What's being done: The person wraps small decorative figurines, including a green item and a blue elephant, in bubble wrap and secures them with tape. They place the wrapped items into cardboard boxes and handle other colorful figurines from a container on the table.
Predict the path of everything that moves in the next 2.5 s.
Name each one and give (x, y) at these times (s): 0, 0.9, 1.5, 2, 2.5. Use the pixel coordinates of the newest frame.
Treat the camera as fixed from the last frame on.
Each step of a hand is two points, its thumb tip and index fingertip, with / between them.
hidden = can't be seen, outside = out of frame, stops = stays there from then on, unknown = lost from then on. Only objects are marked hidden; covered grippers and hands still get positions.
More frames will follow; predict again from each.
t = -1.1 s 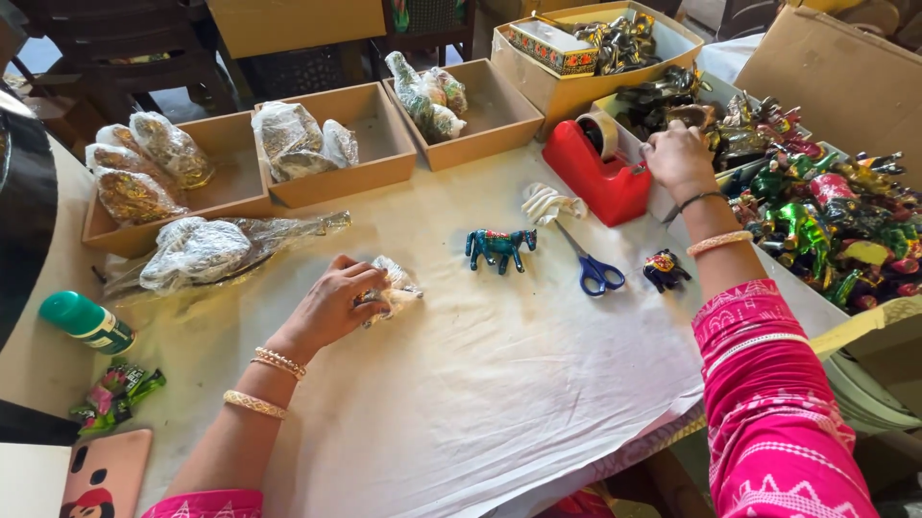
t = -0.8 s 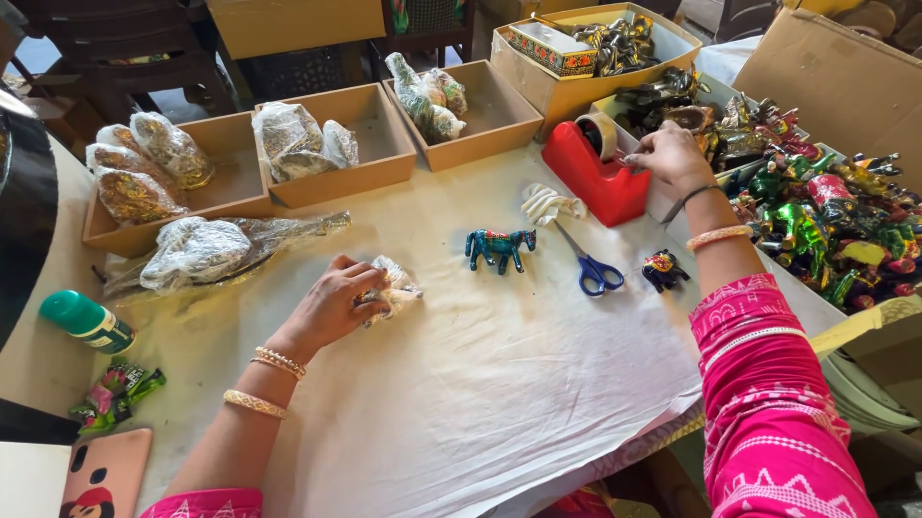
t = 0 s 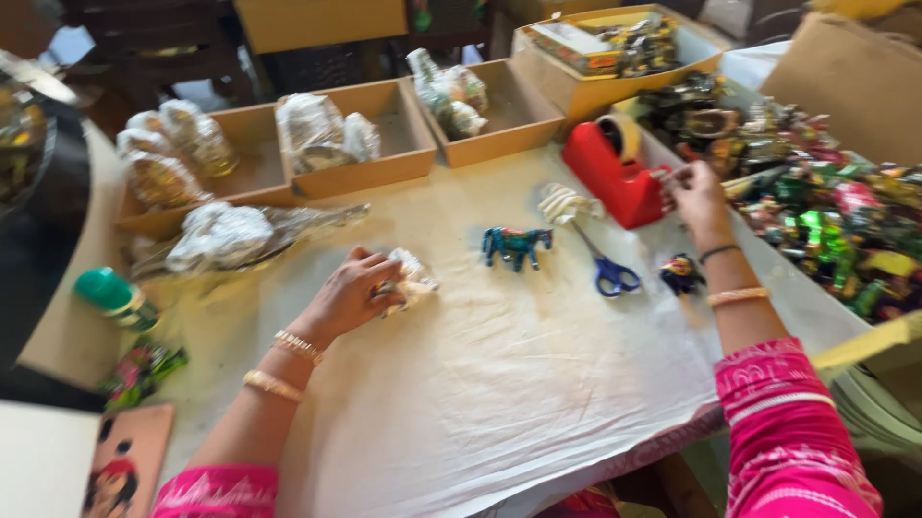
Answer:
small figurine in bubble wrap: (409, 281) (405, 277) (403, 273) (400, 276) (387, 276)
right hand: (661, 180)/(669, 177) (665, 169)/(666, 175) (654, 187)/(656, 183) (525, 210)/(524, 210) (391, 301)/(399, 289)

